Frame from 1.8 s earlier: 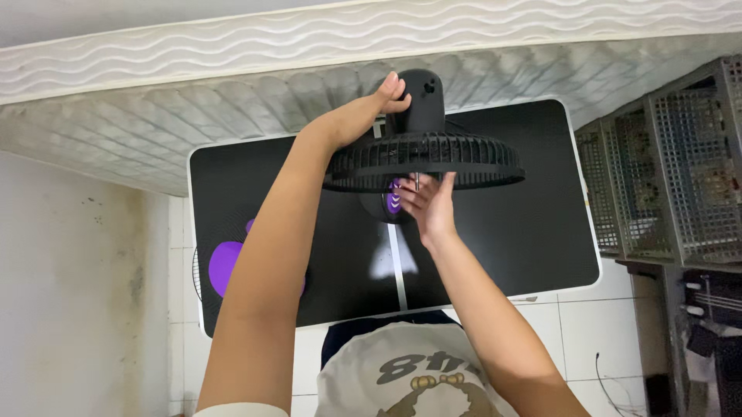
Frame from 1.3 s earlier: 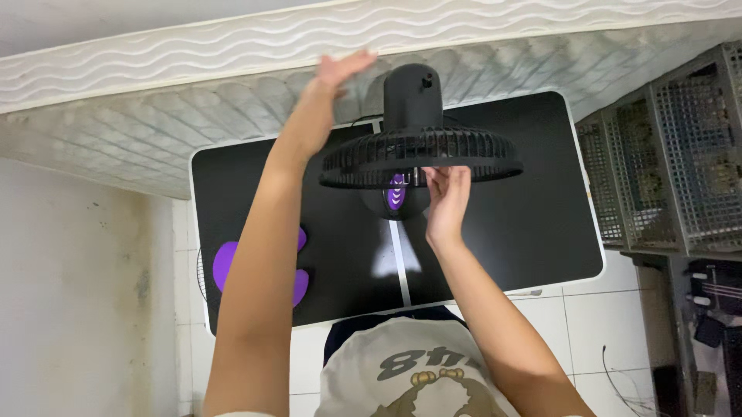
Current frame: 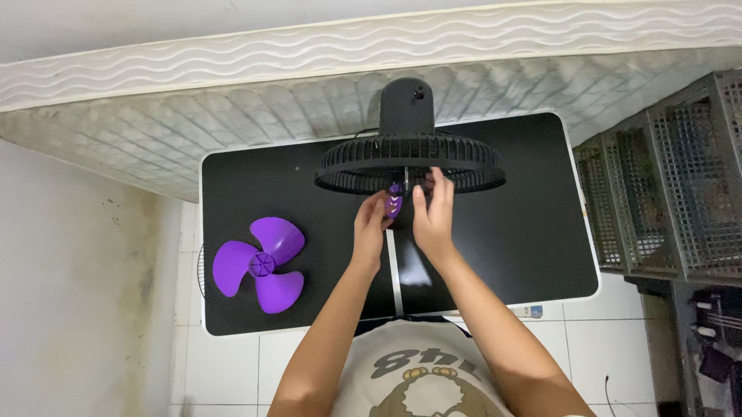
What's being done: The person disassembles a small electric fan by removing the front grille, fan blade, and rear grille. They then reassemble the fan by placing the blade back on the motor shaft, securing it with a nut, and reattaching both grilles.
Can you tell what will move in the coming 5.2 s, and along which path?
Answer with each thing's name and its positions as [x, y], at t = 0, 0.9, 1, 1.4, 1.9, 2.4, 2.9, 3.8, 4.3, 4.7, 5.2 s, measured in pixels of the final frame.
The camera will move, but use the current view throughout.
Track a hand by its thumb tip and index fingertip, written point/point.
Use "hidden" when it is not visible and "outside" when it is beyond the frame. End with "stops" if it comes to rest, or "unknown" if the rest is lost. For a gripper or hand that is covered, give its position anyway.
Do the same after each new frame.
purple three-blade fan propeller: [261, 264] [261, 264] [261, 264] [261, 264] [261, 264] [261, 264] [261, 264] [261, 264] [261, 264] [261, 264] [176, 283]
black fan body with rear grille: [408, 148] [407, 150] [407, 150] [411, 149] [423, 149] [426, 147] [423, 144] [410, 161] stops
left hand: [379, 202]/[387, 194] [370, 202]/[374, 197] [372, 202]/[376, 197] [377, 207]/[381, 203] [377, 207]/[380, 205] [376, 208]/[380, 206] [377, 208]/[381, 206] [367, 213]/[370, 210] [311, 248]/[313, 245] [258, 305]/[260, 304] [259, 306]/[263, 303]
right hand: [416, 189]/[428, 168] [407, 192]/[417, 174] [409, 188]/[417, 175] [410, 167]/[415, 170] [426, 170]/[431, 169] [436, 161]/[418, 164] [436, 159]/[416, 163] [432, 152]/[403, 166] [379, 216]/[368, 225] [316, 264]/[315, 260] [314, 280]/[318, 268]

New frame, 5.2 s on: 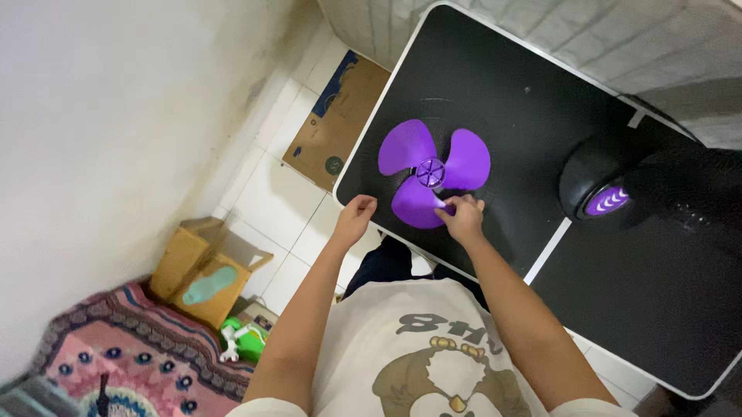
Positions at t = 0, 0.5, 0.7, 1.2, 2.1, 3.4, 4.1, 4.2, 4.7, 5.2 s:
purple three-blade fan propeller: [430, 173] [462, 189] [489, 200] [541, 215] [690, 296] [709, 250] [720, 249] [729, 250] [740, 239] outside
black fan body with rear grille: [690, 195] [690, 195] [690, 195] [690, 195] [690, 195] [690, 195] [690, 195] [690, 195] [690, 195] outside
left hand: [374, 205]/[375, 202] [436, 228]/[426, 188] [472, 239]/[461, 196] [488, 219]/[489, 209] [612, 287]/[651, 281] [627, 230]/[648, 221] [636, 226]/[664, 217] [639, 226]/[669, 216] [656, 214]/[653, 196] [650, 210]/[635, 172]
right hand: [435, 213]/[445, 204] [472, 237]/[477, 234] [479, 261]/[480, 249] [540, 272]/[573, 260] [651, 296]/[655, 267] [665, 249]/[677, 243] [670, 247]/[671, 243] [683, 248]/[684, 243] [677, 240]/[689, 245] [684, 231]/[693, 231]

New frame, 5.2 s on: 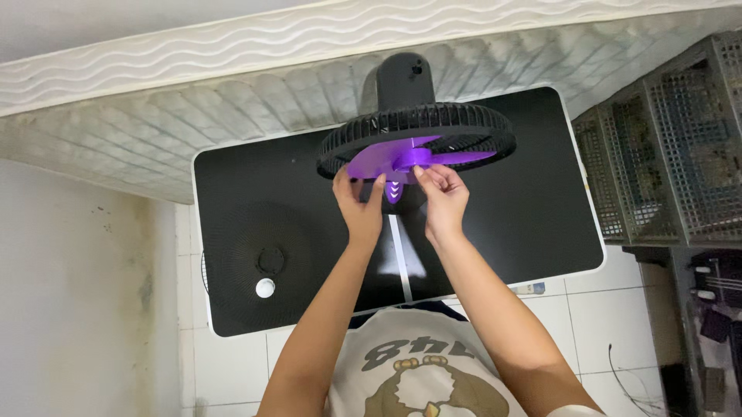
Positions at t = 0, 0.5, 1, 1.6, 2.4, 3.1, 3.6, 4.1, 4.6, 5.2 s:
white plastic blade nut: [264, 287] [264, 287] [264, 287] [264, 287] [264, 287] [297, 269] [322, 254] [413, 223] [433, 203] [426, 183]
black fan body with rear grille: [413, 122] [410, 124] [410, 115] [414, 108] [450, 124] [450, 124] [450, 124] [450, 124] [450, 124] [420, 120]
left hand: [382, 178]/[355, 163] [383, 201]/[369, 197] [325, 186]/[303, 172] [335, 177]/[327, 147] [275, 297]/[251, 287] [308, 311]/[291, 301] [295, 301]/[274, 292] [330, 268]/[307, 245] [374, 200]/[332, 168] [344, 174]/[354, 147]
right hand: [419, 173]/[429, 167] [417, 174]/[427, 168] [411, 178]/[424, 169] [416, 160]/[416, 165] [331, 268]/[335, 261] [309, 274]/[297, 272] [333, 260]/[340, 237] [418, 229]/[426, 215] [425, 207]/[440, 200] [419, 190]/[433, 185]

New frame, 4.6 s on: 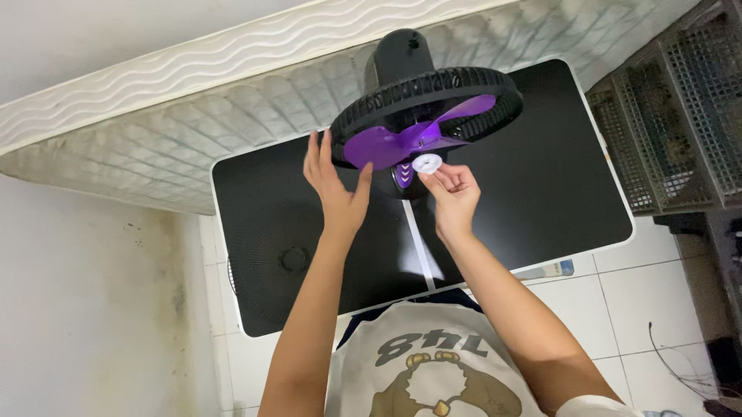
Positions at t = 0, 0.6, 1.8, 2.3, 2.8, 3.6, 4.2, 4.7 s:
purple three-blade fan propeller: [421, 136] [421, 136] [421, 136] [421, 136] [405, 131] stops
white plastic blade nut: [427, 163] [419, 145] [416, 144] [414, 145] [407, 145] [404, 150] [407, 147] [405, 144]
black fan body with rear grille: [416, 95] [414, 89] [410, 92] [408, 92] [401, 93] stops
left hand: [369, 165]/[326, 134] [340, 142]/[346, 113] [337, 146]/[348, 116] [336, 144]/[344, 115] [388, 170]/[363, 146] [350, 152]/[347, 152] stops
right hand: [424, 175]/[438, 166] [416, 158]/[431, 153] [420, 152]/[428, 150] [421, 151]/[424, 149] [413, 152]/[421, 148] [404, 155]/[401, 156] [403, 154]/[423, 149] [410, 149]/[414, 148]

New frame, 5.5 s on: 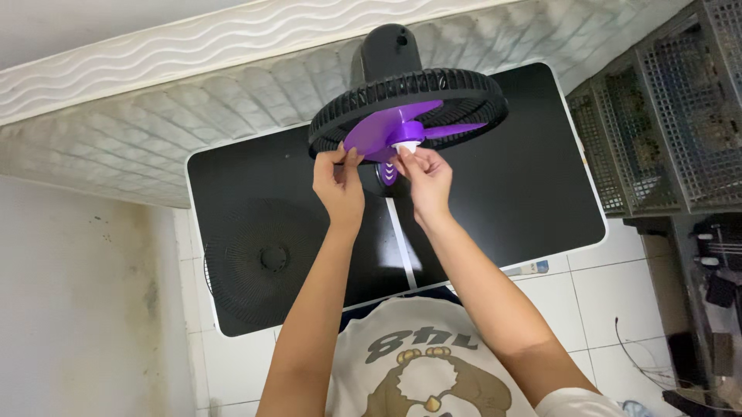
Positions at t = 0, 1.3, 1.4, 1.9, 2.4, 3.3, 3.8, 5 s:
left hand: [352, 151]/[350, 155] [353, 150]/[349, 156] [352, 151]/[348, 155] [353, 152]/[349, 156] [352, 152]/[348, 158] [353, 151]/[348, 155] [355, 150]/[350, 154] [394, 147]/[382, 136]
right hand: [407, 151]/[404, 153] [417, 142]/[422, 149] [416, 141]/[416, 148] [410, 150]/[426, 153] [416, 147]/[428, 151] [406, 152]/[432, 148] [416, 148]/[433, 147] [423, 142]/[403, 151]

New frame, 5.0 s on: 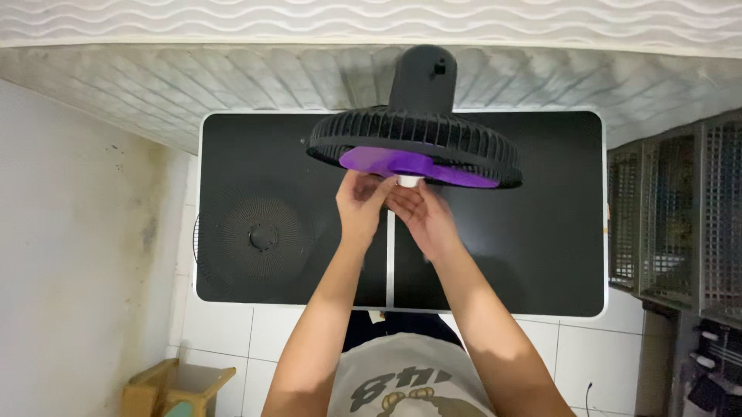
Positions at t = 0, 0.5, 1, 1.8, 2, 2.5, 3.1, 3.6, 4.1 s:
white plastic blade nut: [408, 181] [408, 183] [412, 188] [408, 184] [408, 185] [410, 189] [403, 207] [411, 211] [422, 204]
right hand: [424, 181]/[403, 183] [415, 188]/[406, 186] [423, 191]/[408, 197] [424, 177]/[417, 184] [422, 183]/[419, 186] [430, 171]/[416, 182] [399, 215]/[401, 191] [428, 210]/[408, 195] [439, 203]/[423, 190]

